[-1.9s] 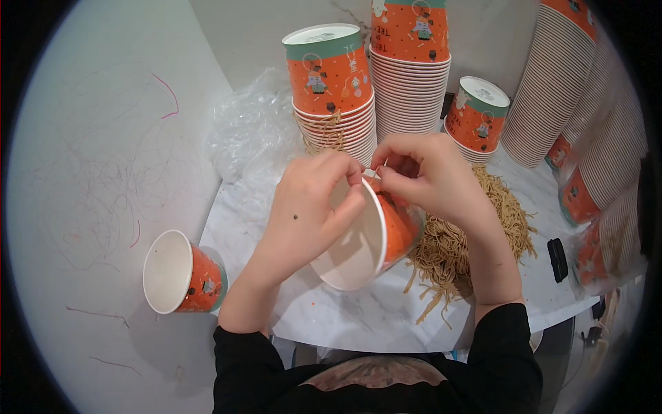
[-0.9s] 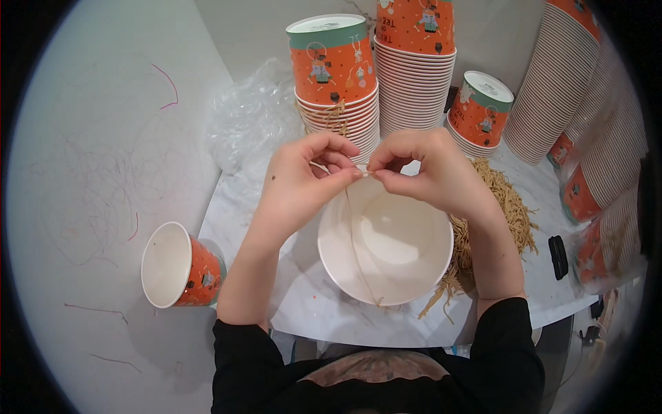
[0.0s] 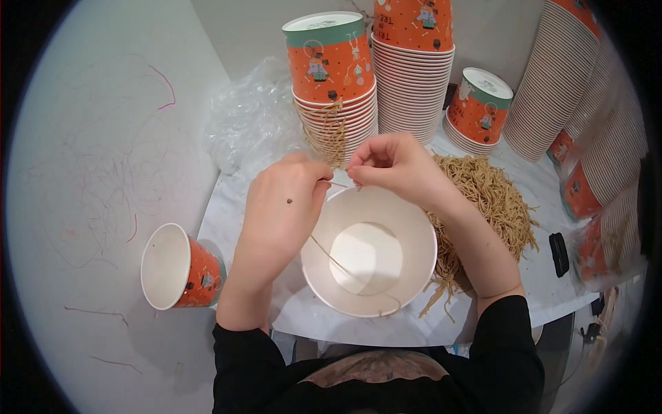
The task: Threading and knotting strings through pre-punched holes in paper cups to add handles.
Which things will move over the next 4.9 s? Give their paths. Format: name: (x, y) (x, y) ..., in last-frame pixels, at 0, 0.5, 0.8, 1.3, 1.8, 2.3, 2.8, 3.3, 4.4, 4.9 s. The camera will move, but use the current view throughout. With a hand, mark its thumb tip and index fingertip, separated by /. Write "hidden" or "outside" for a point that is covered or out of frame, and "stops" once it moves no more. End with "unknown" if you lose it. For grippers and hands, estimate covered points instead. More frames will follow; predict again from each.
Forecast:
orange paper cup: (368, 250) (368, 246) (368, 246) (368, 245) (368, 245) (365, 245) (364, 247) (362, 243) (359, 238) (365, 231)
tan string: (319, 245) (338, 238) (340, 236) (340, 234) (339, 238) (340, 238) (339, 239) (343, 234) (344, 225) (346, 223)
left hand: (322, 186)/(325, 175) (348, 176)/(339, 173) (351, 172)/(343, 170) (348, 179)/(351, 172) (348, 183)/(355, 184) (348, 178)/(351, 178) (350, 182)/(347, 183) (349, 170)/(345, 167) (343, 164)/(341, 160) (353, 156)/(347, 151)
right hand: (355, 175)/(354, 176) (362, 178)/(357, 171) (364, 172)/(359, 166) (366, 180)/(361, 174) (362, 198)/(367, 184) (359, 186)/(365, 178) (363, 186)/(369, 180) (366, 171)/(368, 168) (355, 167)/(354, 162) (360, 154)/(359, 154)

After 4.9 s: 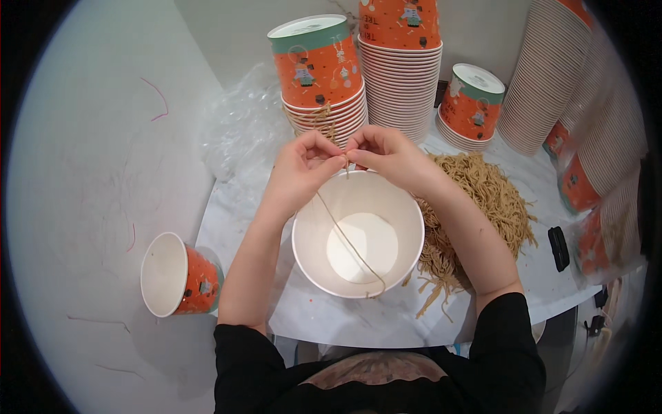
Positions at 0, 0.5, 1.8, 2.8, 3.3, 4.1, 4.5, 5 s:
orange paper cup: (358, 234) (358, 231) (356, 232) (355, 234) (355, 233) (353, 240) (353, 240) (350, 244)
tan string: (338, 227) (344, 227) (334, 229) (356, 219) (348, 219) (346, 224) (349, 224) (324, 219)
left hand: (343, 160)/(337, 155) (342, 160)/(335, 155) (343, 171)/(340, 173) (340, 159)/(339, 160) (331, 153)/(331, 154) (335, 155)/(336, 157) (333, 155)/(332, 147) (308, 140)/(305, 135)
right hand: (350, 157)/(349, 157) (351, 158)/(354, 159) (349, 164)/(348, 169) (346, 164)/(347, 167) (349, 173)/(355, 172) (341, 166)/(340, 167) (343, 166)/(344, 170) (342, 177)/(337, 184)

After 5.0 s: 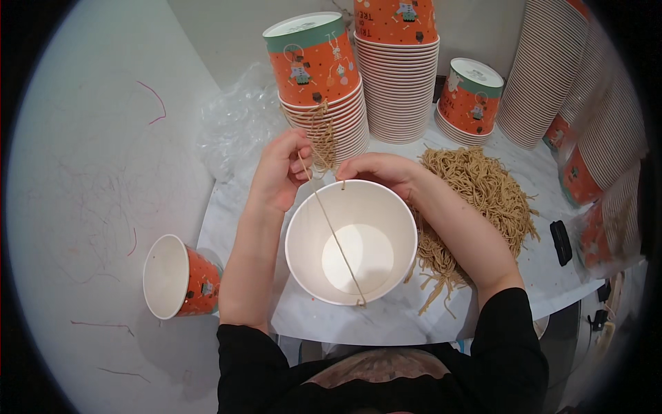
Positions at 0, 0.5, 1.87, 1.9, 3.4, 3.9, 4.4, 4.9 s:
orange paper cup: (351, 242) (342, 246) outside (278, 1) (313, 60) stops
orange paper cup: (182, 278) (182, 278) (182, 278) (182, 278) (274, 228) (330, 208) (329, 214) (329, 214)
tan string: (325, 217) (319, 217) (272, 89) (270, 95) hidden hidden hidden hidden
tan string: hidden hidden hidden hidden hidden (413, 173) (414, 289) (385, 317)
left hand: (307, 138)/(303, 134) (303, 136)/(302, 129) (283, 120)/(269, 95) (276, 106)/(263, 86) (290, 278)/(295, 267) (363, 256)/(362, 227) (405, 313)/(410, 300) (372, 316)/(373, 318)
right hand: (341, 175)/(337, 181) (337, 169)/(338, 190) (314, 8)/outside (303, 5)/outside (413, 196)/(426, 187) (419, 167)/(422, 167) (429, 284)/(429, 276) (380, 333)/(349, 282)

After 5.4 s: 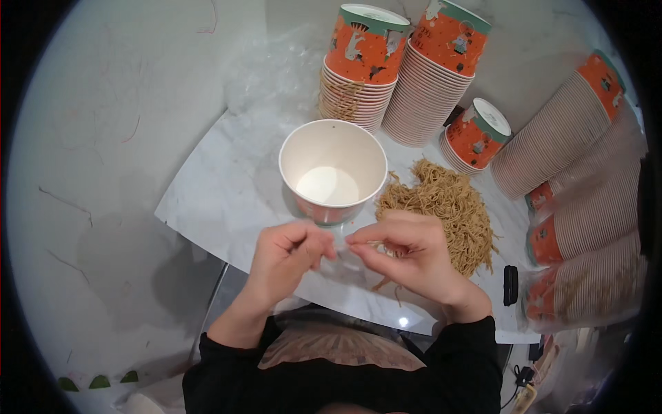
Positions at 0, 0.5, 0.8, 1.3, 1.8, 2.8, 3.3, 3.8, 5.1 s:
orange paper cup: (333, 171) (343, 179) (376, 198) (363, 183) (363, 182) (366, 184) (369, 183) (369, 188) (349, 236)
tan string: (345, 246) (395, 194) (393, 196) (379, 189) (381, 188) (372, 192) (370, 196) (382, 184) (401, 183)
left hand: (327, 242)/(330, 245) (354, 190)/(364, 173) (374, 199)/(379, 175) (366, 209)/(369, 180) (367, 208)/(370, 183) (365, 198)/(367, 191) (363, 197)/(363, 193) (356, 188)/(370, 167) (372, 178)/(376, 175)
right hand: (362, 252)/(358, 241) (407, 201)/(410, 187) (406, 191)/(411, 180) (387, 198)/(391, 184) (389, 197)/(394, 183) (380, 198)/(382, 186) (376, 205)/(376, 188) (389, 193)/(391, 175) (417, 179)/(409, 173)

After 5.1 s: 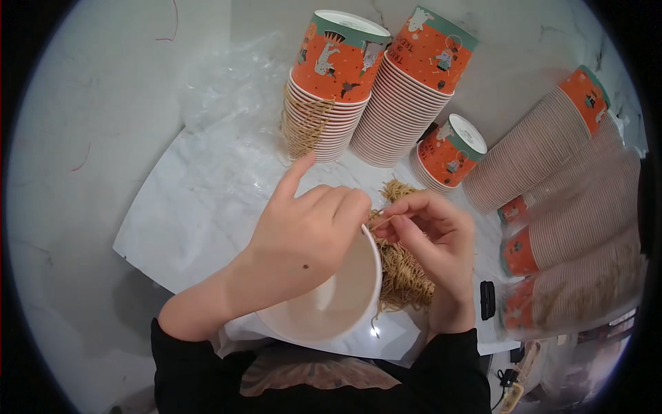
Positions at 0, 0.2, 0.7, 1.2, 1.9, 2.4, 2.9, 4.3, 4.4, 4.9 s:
orange paper cup: (321, 282) (345, 294) (353, 311) (356, 305) (357, 302) (354, 298) (353, 297) (351, 300) stops
tan string: (380, 223) (365, 219) (320, 246) (331, 226) (339, 216) (334, 199) (335, 206) (333, 219) (334, 219) (333, 229)
left hand: (346, 218)/(350, 215) (353, 206)/(349, 208) (344, 205)/(364, 209) (312, 203)/(304, 227) (334, 207)/(349, 217) (338, 219)/(346, 211) (334, 218)/(337, 209) (329, 230)/(331, 223) (329, 232)/(331, 225) (332, 217)/(331, 216)
right hand: (398, 218)/(388, 211) (374, 228)/(368, 215) (336, 249)/(334, 241) (343, 241)/(339, 234) (354, 241)/(350, 232) (359, 220)/(360, 215) (349, 224)/(354, 213) (349, 224)/(354, 214) (349, 224)/(353, 215) (331, 249)/(345, 225)

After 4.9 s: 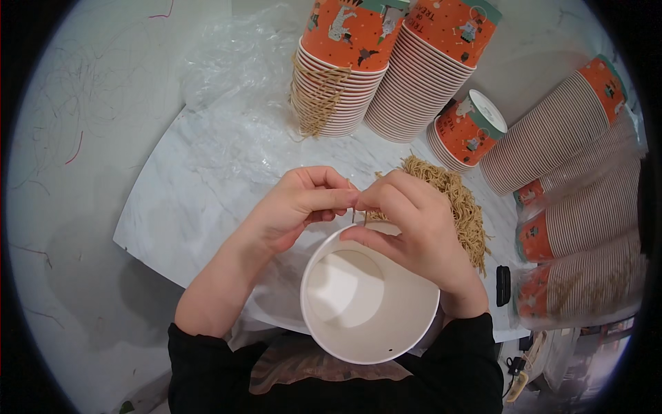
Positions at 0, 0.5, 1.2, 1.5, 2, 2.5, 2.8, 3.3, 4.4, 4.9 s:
orange paper cup: (369, 292) (366, 289) (365, 289) (366, 290) (364, 287) (364, 285) stops
tan string: (354, 210) (352, 189) (346, 178) (350, 176) (347, 179) (345, 172) (344, 175) (347, 179) (364, 206) (361, 197)
left hand: (352, 196)/(351, 194) (354, 194)/(351, 195) (350, 197)/(352, 183) (354, 197)/(354, 179) (358, 194)/(353, 180) (356, 192)/(346, 179) (357, 193)/(345, 181) (360, 195)/(345, 185) (360, 196)/(354, 195) (356, 188)/(356, 189)
right hand: (352, 232)/(369, 205) (365, 215)/(374, 206) (366, 219)/(366, 207) (367, 211)/(371, 202) (371, 208)/(375, 196) (374, 197)/(375, 187) (374, 195)/(377, 190) (371, 199)/(373, 192) (370, 200)/(371, 200) (367, 211)/(375, 204)

